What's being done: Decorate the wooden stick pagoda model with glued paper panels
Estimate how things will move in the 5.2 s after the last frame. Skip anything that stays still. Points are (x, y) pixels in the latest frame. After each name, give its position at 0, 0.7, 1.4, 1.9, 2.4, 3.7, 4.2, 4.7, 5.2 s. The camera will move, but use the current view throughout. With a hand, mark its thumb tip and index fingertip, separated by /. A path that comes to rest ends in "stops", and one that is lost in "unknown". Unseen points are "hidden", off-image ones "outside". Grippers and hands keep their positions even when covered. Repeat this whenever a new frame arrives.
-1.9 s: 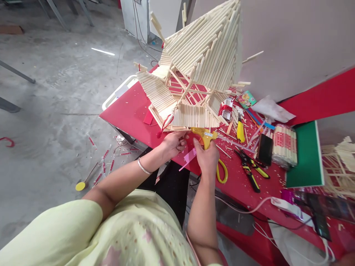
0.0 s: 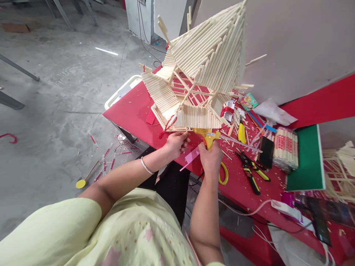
yellow hot glue gun: (208, 137) (207, 137) (210, 140) (210, 143) (210, 143) (211, 145) (228, 168) (224, 170) (224, 170)
right hand: (203, 143)/(205, 144) (201, 141)/(204, 142) (201, 143)/(206, 148) (198, 147)/(206, 152) (202, 149)/(205, 150) (200, 148)/(205, 153) (219, 175)/(221, 176) (206, 158)/(206, 151) (188, 144)/(187, 133)

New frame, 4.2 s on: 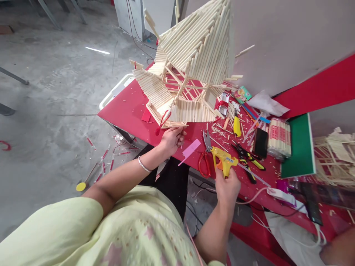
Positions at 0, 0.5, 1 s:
right hand: (216, 167)/(218, 168) (202, 151)/(202, 144) (184, 139)/(183, 128)

